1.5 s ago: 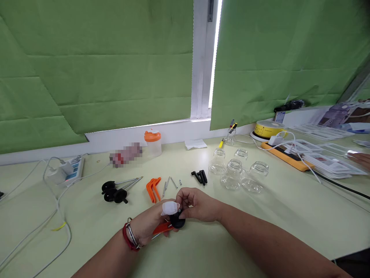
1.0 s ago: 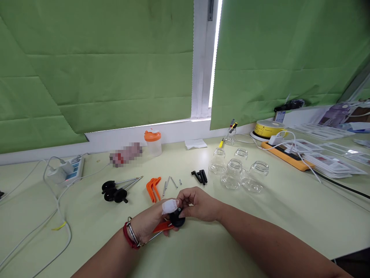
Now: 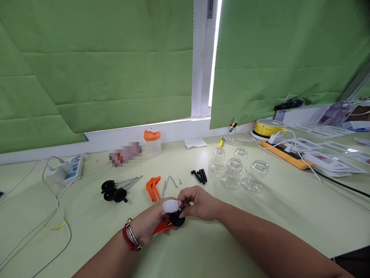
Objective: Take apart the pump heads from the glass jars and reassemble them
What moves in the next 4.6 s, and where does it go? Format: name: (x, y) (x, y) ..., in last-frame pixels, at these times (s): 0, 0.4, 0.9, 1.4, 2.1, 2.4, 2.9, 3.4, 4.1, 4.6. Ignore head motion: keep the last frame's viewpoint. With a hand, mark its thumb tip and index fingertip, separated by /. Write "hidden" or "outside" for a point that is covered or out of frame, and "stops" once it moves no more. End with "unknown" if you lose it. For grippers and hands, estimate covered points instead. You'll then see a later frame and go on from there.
assembled black pump head with orange lever: (176, 219) (176, 219) (177, 218) (173, 189) (173, 175) (175, 166) (177, 161) stops
left hand: (179, 203)/(183, 209) (179, 202)/(183, 210) (176, 197)/(183, 210) (152, 194)/(175, 177) (171, 192)/(163, 171) (143, 184)/(139, 173) (140, 189)/(140, 182) (140, 189)/(140, 181) (131, 191)/(133, 187) (132, 185)/(136, 182)
right hand: (180, 220)/(180, 210) (179, 218)/(180, 208) (179, 216)/(179, 206) (185, 192)/(184, 205) (184, 187)/(186, 191) (188, 172)/(191, 174) (187, 169)/(188, 165) (183, 167)/(184, 166) (159, 197)/(161, 198) (159, 199)/(159, 197)

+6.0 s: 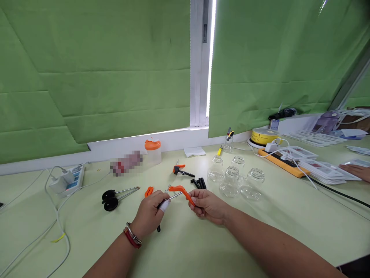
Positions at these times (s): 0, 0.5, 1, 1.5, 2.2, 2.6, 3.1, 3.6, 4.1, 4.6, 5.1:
black pump cap with metal tube: (160, 207) (159, 207) (160, 204) (166, 207) (169, 213) (169, 217) (171, 217) (156, 198) stops
orange pump lever: (183, 191) (180, 200) (179, 201) (180, 202) (177, 209) (177, 212) (177, 212) (162, 189) stops
thin metal pin: (173, 191) (173, 191) (173, 191) (173, 191) (173, 191) (173, 191) (173, 191) (172, 194) (171, 197) (171, 205) (171, 214)
left hand: (167, 201)/(172, 201) (172, 207)/(166, 198) (169, 205)/(163, 204) (178, 215)/(172, 201) (182, 222)/(175, 209) (169, 201)/(178, 206) (172, 204)/(178, 206) (153, 186)/(159, 188) (154, 187)/(159, 189) (154, 186)/(158, 188) (156, 187)/(161, 189)
right hand: (190, 198)/(190, 200) (188, 207)/(189, 208) (189, 208)/(190, 209) (189, 207)/(191, 209) (188, 213)/(188, 211) (188, 213)/(188, 213) (187, 213)/(188, 214) (181, 209)/(174, 197) (178, 216)/(171, 202) (172, 221)/(165, 202) (182, 237)/(174, 235)

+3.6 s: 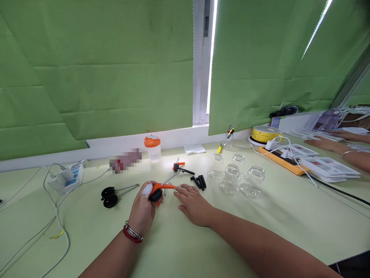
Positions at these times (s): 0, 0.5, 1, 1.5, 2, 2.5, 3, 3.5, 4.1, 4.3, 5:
black pump cap with metal tube: (156, 195) (156, 196) (155, 196) (157, 196) (170, 205) (181, 217) (183, 220) (183, 222) (180, 214) (177, 213) (174, 206)
orange pump lever: (161, 186) (161, 187) (161, 187) (163, 188) (176, 197) (189, 208) (191, 212) (186, 212) (175, 211) (175, 207) (175, 195)
thin metal pin: (171, 191) (170, 194) (170, 202) (171, 212) (177, 223) (182, 200) (182, 199) (181, 205) (180, 210) (179, 211) (178, 216)
left hand: (152, 184)/(158, 185) (153, 184)/(158, 186) (153, 184)/(157, 185) (156, 184)/(160, 187) (168, 189)/(175, 195) (181, 199)/(188, 206) (183, 201)/(190, 212) (183, 202)/(187, 217) (175, 194)/(184, 206) (174, 193)/(184, 202) (180, 203)/(179, 193)
right hand: (181, 207)/(173, 194) (178, 214)/(171, 200) (171, 218)/(164, 199) (182, 233)/(173, 232) (178, 249)/(177, 252) (186, 191)/(185, 191) (187, 191)/(185, 192) (186, 196)/(182, 198) (177, 216)/(174, 212) (179, 218)/(171, 212) (193, 184)/(192, 181)

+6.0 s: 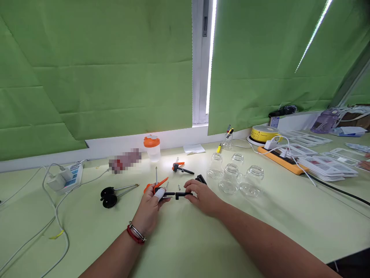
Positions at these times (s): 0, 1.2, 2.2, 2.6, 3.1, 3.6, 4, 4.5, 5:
black pump cap with metal tube: (160, 193) (162, 196) (163, 197) (163, 194) (170, 189) (173, 192) (174, 194) (174, 196) (176, 214)
orange pump lever: (160, 183) (165, 185) (166, 185) (167, 185) hidden hidden hidden hidden (163, 228)
black plastic nozzle tube: (183, 194) (182, 200) (183, 201) (179, 204) (179, 209) (181, 213) (182, 214) (180, 216) hidden
left hand: (164, 187)/(165, 185) (172, 200)/(168, 189) (174, 201)/(170, 189) (172, 201)/(165, 186) (185, 225)/(168, 179) (186, 225)/(173, 182) (184, 225)/(177, 183) (184, 226)/(177, 183) (178, 213)/(179, 191)
right hand: (188, 195)/(187, 196) (186, 203)/(178, 203) (185, 204)/(178, 202) (179, 211)/(171, 205) (176, 210)/(174, 207) (176, 208)/(176, 209) (176, 208)/(175, 209) (176, 211)/(174, 210) (185, 194)/(181, 193)

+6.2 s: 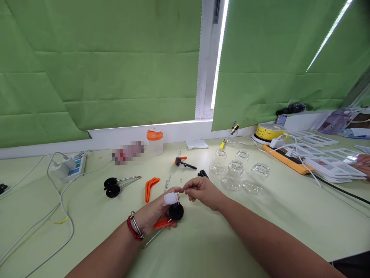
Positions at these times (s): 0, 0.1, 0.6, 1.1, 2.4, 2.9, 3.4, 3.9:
left hand: (179, 195)/(185, 192) (180, 196)/(186, 193) (183, 200)/(186, 200) (184, 202)/(185, 203) (184, 204)/(187, 201) (183, 202)/(185, 203) (183, 202)/(188, 200) (183, 201)/(188, 199)
right hand: (186, 192)/(184, 192) (185, 194)/(182, 194) (182, 204)/(179, 204) (179, 208)/(178, 205) (179, 209)/(180, 205) stops

